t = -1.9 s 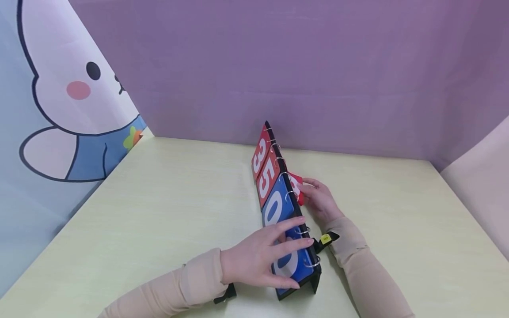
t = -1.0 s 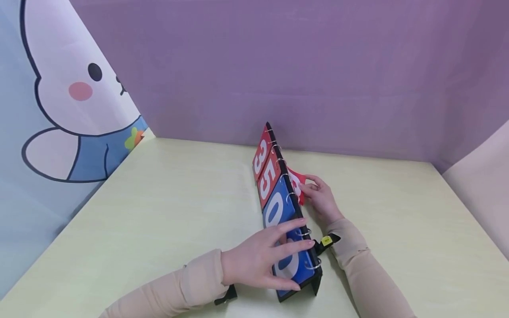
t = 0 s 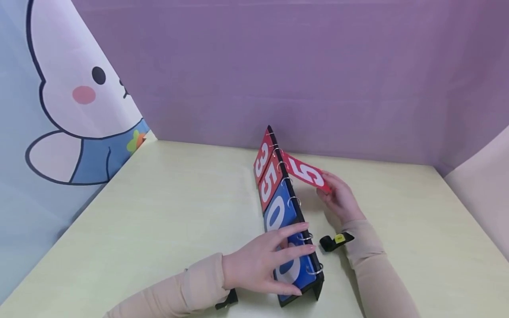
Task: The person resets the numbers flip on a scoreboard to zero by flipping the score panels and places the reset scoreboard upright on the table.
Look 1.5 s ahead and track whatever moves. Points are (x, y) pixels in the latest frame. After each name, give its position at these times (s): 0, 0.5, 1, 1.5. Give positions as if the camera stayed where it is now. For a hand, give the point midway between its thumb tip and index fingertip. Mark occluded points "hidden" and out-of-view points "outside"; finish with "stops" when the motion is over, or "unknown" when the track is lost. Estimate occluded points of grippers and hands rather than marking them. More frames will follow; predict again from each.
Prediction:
red number card (5/4): (306, 172) (314, 157) (317, 146) hidden
right hand: (320, 174) (343, 151) (334, 138) unknown

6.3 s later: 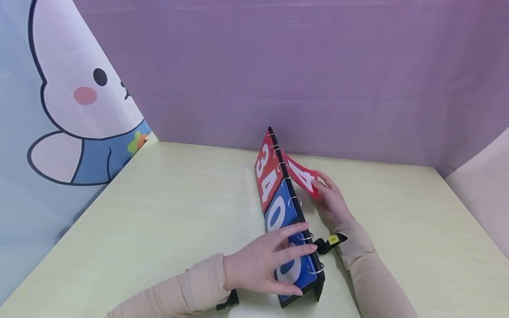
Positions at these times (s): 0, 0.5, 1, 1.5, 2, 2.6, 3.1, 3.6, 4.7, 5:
red number card (4/3): (303, 178) (304, 176) (315, 165) (318, 148) (313, 134) (291, 127) (256, 135) (244, 172) (269, 184) (269, 184)
right hand: (311, 175) (312, 176) (336, 158) (342, 137) (319, 128) (291, 133) (271, 159) (265, 173) (288, 155) (301, 168)

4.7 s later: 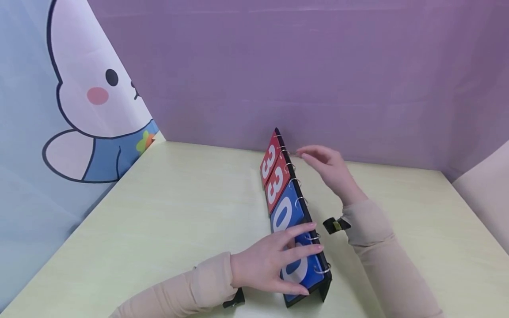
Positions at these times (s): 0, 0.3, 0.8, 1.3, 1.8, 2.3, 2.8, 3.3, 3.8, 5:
red number card (3/2): hidden hidden hidden hidden (298, 185) (304, 184) (306, 184) (305, 184) (309, 181) hidden
right hand: (296, 155) (307, 169) (300, 184) (306, 183) (310, 183) (310, 184) (313, 179) (312, 181) (317, 176) unknown

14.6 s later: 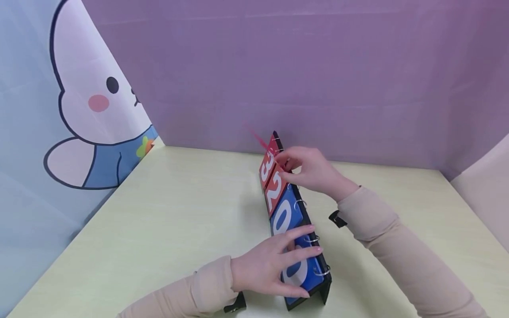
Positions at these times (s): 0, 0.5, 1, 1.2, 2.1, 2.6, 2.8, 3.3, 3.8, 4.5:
red number card (2/1): (268, 150) (259, 190) (274, 193) stops
red number card (1/0): hidden hidden hidden hidden hidden hidden hidden (306, 189) (311, 179) (319, 154)
right hand: (276, 169) (274, 188) (278, 179) (292, 168) (303, 187) (304, 187) (309, 186) (310, 189) (325, 175) (334, 134)

